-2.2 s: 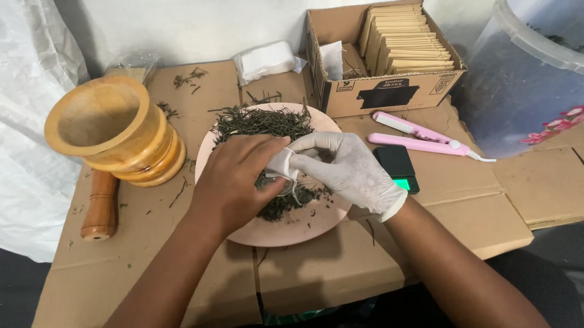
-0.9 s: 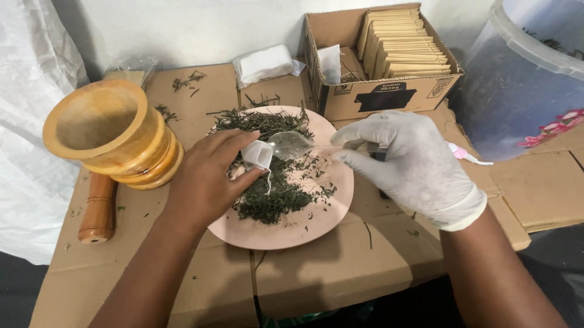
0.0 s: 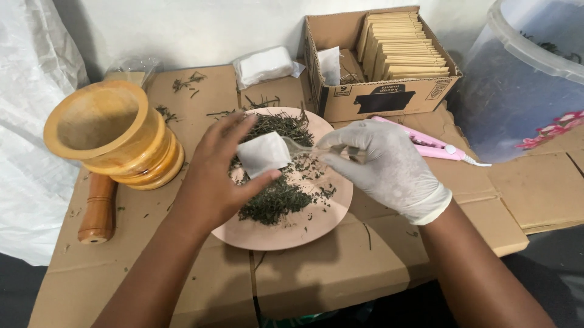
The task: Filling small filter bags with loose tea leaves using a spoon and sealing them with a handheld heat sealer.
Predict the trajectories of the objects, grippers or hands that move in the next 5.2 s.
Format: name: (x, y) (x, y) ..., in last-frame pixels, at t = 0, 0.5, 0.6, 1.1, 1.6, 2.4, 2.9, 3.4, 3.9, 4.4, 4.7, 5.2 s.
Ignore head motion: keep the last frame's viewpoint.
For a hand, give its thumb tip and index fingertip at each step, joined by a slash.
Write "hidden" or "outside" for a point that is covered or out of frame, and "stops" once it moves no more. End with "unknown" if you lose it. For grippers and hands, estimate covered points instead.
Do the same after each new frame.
white tea filter bag: (264, 153) (273, 150) (277, 150) (279, 148) (279, 150) (275, 150) (274, 150) (267, 146) (250, 137) (246, 135) (251, 135) (277, 147)
clear plastic spoon: (297, 149) (308, 148) (312, 148) (315, 147) (313, 149) (309, 150) (309, 150) (302, 146) (300, 140) (296, 148) (301, 132) (314, 149)
left hand: (275, 174)/(255, 116) (248, 151)/(242, 123) (250, 153)/(244, 122) (254, 154)/(247, 124) (252, 155)/(240, 123) (251, 152)/(239, 123) (249, 152)/(238, 124) (242, 148)/(233, 122) (227, 142)/(218, 121) (224, 142)/(219, 125) (230, 141)/(225, 123) (255, 155)/(251, 130)
right hand: (317, 156)/(317, 154) (326, 155)/(324, 147) (324, 152)/(316, 152) (323, 154)/(316, 147) (311, 158)/(310, 145) (311, 160)/(309, 145) (307, 159)/(307, 147) (321, 156)/(317, 143) (336, 147)/(332, 134) (329, 153)/(323, 140) (337, 142)/(338, 129) (322, 160)/(320, 143)

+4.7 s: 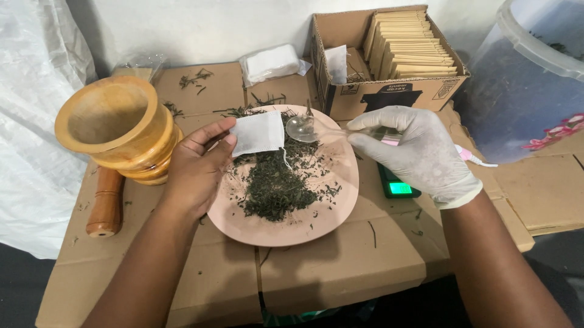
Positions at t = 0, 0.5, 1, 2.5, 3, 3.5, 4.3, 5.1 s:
white tea filter bag: (257, 133) (284, 145) (286, 145) (290, 147) (289, 151) (274, 143) (253, 120) (299, 148)
clear plastic spoon: (308, 129) (322, 147) (322, 146) (323, 148) (316, 146) (310, 143) (303, 143) (285, 186)
left hand: (237, 138)/(232, 120) (262, 152)/(258, 128) (263, 151)/(259, 129) (269, 164)/(265, 133) (268, 170)/(265, 135) (255, 164)/(249, 128) (235, 150)/(223, 123) (292, 165)/(265, 125)
right hand: (344, 140)/(345, 128) (329, 158)/(328, 141) (319, 155)/(319, 142) (323, 157)/(321, 144) (318, 156)/(317, 145) (330, 150)/(330, 138) (330, 154)/(328, 141) (298, 148)/(298, 148)

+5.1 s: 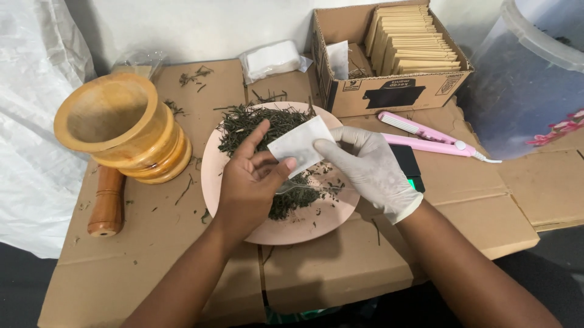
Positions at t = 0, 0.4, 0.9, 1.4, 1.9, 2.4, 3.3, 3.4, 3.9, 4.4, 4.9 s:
white tea filter bag: (300, 146) (322, 153) (299, 155) (305, 155) (301, 146) (348, 108) (407, 151) stops
left hand: (293, 163)/(266, 123) (285, 157)/(277, 135) (277, 155)/(280, 149) (267, 148)/(263, 130) (281, 157)/(280, 146) (325, 106)/(334, 94) (369, 165)/(382, 160) (372, 166)/(383, 160) (368, 163)/(385, 154) stops
right hand: (299, 145)/(299, 146) (327, 132)/(326, 118) (314, 159)/(311, 147) (319, 148)/(316, 151) (312, 142)/(306, 140) (376, 109)/(361, 101) (427, 146)/(418, 133) (436, 141)/(428, 129) (429, 136)/(422, 126) (423, 141)/(414, 129) (419, 140)/(412, 128)

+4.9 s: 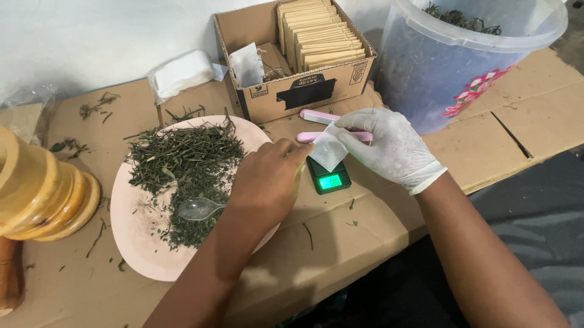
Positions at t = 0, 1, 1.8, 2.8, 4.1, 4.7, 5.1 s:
white tea filter bag: (329, 149) (330, 147) (321, 145) (306, 139) (273, 148) (299, 140) (289, 135)
left hand: (295, 168)/(310, 150) (290, 167)/(310, 145) (304, 158)/(308, 123) (295, 137)/(288, 132) (271, 134)/(274, 134) (286, 136)/(285, 134) (277, 127)/(273, 129)
right hand: (336, 136)/(328, 124) (340, 145)/(331, 118) (332, 136)/(327, 104) (322, 136)/(320, 114) (332, 143)/(320, 115) (332, 128)/(327, 102) (337, 145)/(335, 113)

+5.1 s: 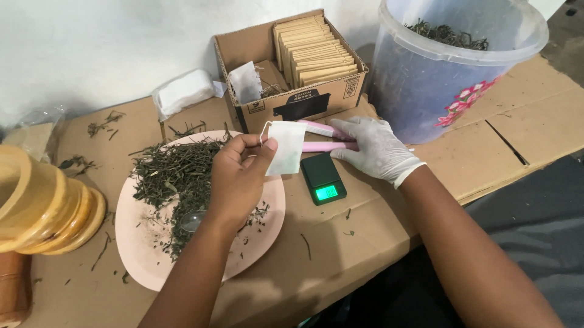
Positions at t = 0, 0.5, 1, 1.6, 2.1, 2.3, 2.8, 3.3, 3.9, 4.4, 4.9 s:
white tea filter bag: (284, 148) (284, 148) (291, 150) (291, 145) (291, 145) (291, 145) (294, 154) (298, 163) (297, 170) (296, 175) (297, 176)
pink handheld heat sealer: (333, 138) (335, 125) (315, 141) (311, 142) (309, 144) (310, 144) (311, 144) (311, 148) (305, 156) stops
left hand: (272, 141)/(269, 142) (270, 142)/(269, 139) (278, 147)/(278, 139) (275, 145)/(278, 138) (273, 146)/(278, 137) (272, 146)/(278, 137) (272, 147)/(275, 139) (297, 156)/(286, 132) (305, 163)/(293, 141) (303, 164)/(296, 143) (301, 165)/(298, 144)
right hand: (332, 155)/(330, 124) (339, 146)/(336, 104) (325, 157)/(317, 122) (326, 155)/(317, 125) (325, 154)/(316, 125) (324, 153)/(315, 124) (324, 151)/(316, 123) (324, 153)/(314, 133) (304, 168)/(302, 140) (304, 169)/(309, 151) (303, 171)/(309, 148)

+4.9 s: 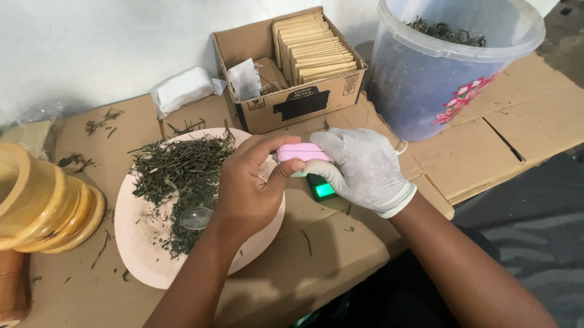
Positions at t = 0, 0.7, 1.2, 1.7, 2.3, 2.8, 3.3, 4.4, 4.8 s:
white tea filter bag: (297, 173) hidden hidden (295, 162) (295, 161) (293, 157) (285, 143) (280, 133) (284, 107)
pink handheld heat sealer: (306, 152) (308, 150) (308, 146) (311, 149) (311, 148) (320, 141) (333, 129) (357, 140) (357, 140)
left hand: (302, 162)/(298, 140) (300, 164)/(300, 139) (299, 163)/(289, 126) (285, 155)/(286, 144) (285, 154)/(286, 149) (284, 149)/(283, 146) (274, 139)/(272, 142) (267, 137)/(266, 130) (270, 135)/(267, 107)
right hand: (304, 168)/(309, 145) (310, 164)/(309, 134) (311, 162)/(311, 132) (309, 163)/(309, 135) (308, 163)/(309, 136) (307, 162)/(316, 118) (325, 150)/(336, 109) (301, 159)/(289, 138) (303, 137)/(292, 115)

